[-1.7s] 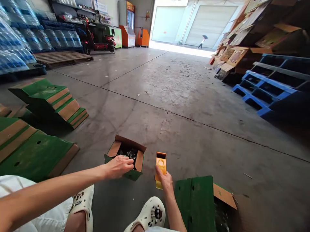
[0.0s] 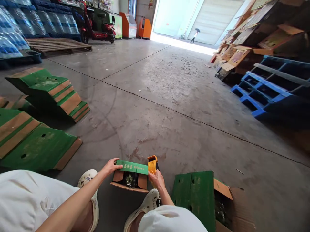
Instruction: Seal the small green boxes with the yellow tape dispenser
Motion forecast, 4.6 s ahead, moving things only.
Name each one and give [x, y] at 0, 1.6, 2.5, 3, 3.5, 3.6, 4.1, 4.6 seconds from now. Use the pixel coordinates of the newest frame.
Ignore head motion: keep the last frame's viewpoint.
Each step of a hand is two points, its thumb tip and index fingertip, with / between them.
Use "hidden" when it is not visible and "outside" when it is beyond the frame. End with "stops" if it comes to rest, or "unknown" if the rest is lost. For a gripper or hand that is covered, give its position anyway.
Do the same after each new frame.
yellow tape dispenser: [153, 167] [153, 161] [155, 163] [156, 168] [158, 162] [152, 160] [145, 164] [143, 167]
left hand: [124, 166]/[120, 160] [136, 180]/[137, 162] [138, 191]/[137, 164] [138, 191]/[138, 165] [137, 189]/[138, 168] [137, 189]/[138, 168] [138, 189]/[138, 168] [128, 175]/[130, 166]
right hand: [148, 170]/[151, 175] [146, 166]/[151, 165] [149, 170]/[155, 167] [149, 175]/[153, 173] [149, 171]/[155, 169] [145, 168]/[150, 166] [147, 165]/[146, 171] [143, 167]/[144, 173]

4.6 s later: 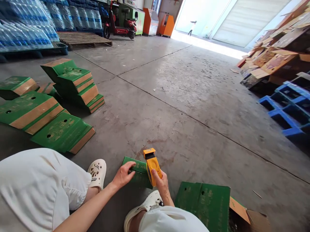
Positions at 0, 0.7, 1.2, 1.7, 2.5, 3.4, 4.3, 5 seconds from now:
small green cardboard box: [137, 173] [140, 172] [139, 173] [143, 170] [140, 169] [140, 169] [140, 169] [137, 167]
yellow tape dispenser: [153, 167] [148, 165] [152, 164] [142, 168] [140, 169] [138, 170] [134, 166] [133, 166]
left hand: [136, 171]/[139, 162] [141, 179]/[142, 160] [137, 185]/[141, 161] [135, 182]/[139, 161] [131, 157]/[131, 160] [114, 151]/[113, 154] [121, 158]/[121, 162] [126, 173]/[124, 155]
right hand: [153, 167]/[153, 173] [148, 167]/[150, 172] [152, 165]/[150, 169] [144, 173]/[146, 177] [142, 173]/[146, 177] [140, 173]/[146, 176] [133, 168]/[141, 172] [132, 167]/[137, 172]

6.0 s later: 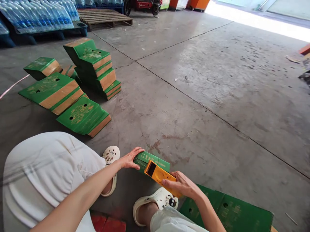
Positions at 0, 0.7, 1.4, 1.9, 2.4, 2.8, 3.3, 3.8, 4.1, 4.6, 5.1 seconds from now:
small green cardboard box: [152, 164] [154, 167] [155, 166] [155, 167] [155, 168] [152, 166] [150, 167] [147, 170] [147, 172] [147, 172] [141, 167]
yellow tape dispenser: hidden [162, 177] [161, 175] [160, 176] [161, 178] [171, 183] [172, 186] [173, 196] [183, 204] [178, 199] [174, 198]
left hand: [139, 170]/[144, 151] [140, 175]/[150, 155] [142, 176]/[151, 155] [145, 177]/[152, 156] [144, 178]/[151, 155] [145, 177]/[151, 156] [152, 183]/[160, 162] [148, 183]/[157, 165] [148, 184]/[157, 166] [147, 187]/[159, 167] [146, 187]/[162, 170]

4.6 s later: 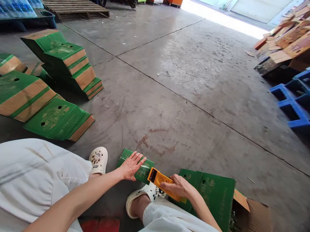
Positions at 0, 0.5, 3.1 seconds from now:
small green cardboard box: [137, 165] [131, 162] hidden
yellow tape dispenser: [165, 184] [161, 184] [162, 165]
right hand: [162, 183]/[172, 188] [158, 183]/[168, 189] [162, 165]/[162, 172]

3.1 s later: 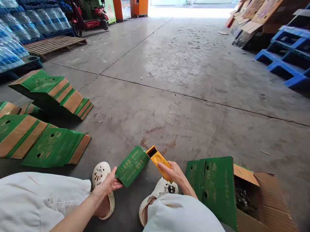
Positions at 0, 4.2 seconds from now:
yellow tape dispenser: [160, 162] [162, 176]
right hand: [159, 163]/[162, 170] [159, 178]/[166, 185]

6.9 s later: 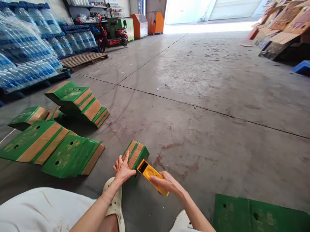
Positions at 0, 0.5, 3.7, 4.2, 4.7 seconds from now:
small green cardboard box: [135, 157] hidden [151, 183] [163, 206] [162, 206]
yellow tape dispenser: [153, 177] [160, 191] [172, 168] [186, 181] [182, 181]
right hand: [149, 178]/[156, 185] [157, 190]/[166, 199] [168, 175]/[168, 176] [180, 188]/[188, 191] [175, 189]/[183, 188]

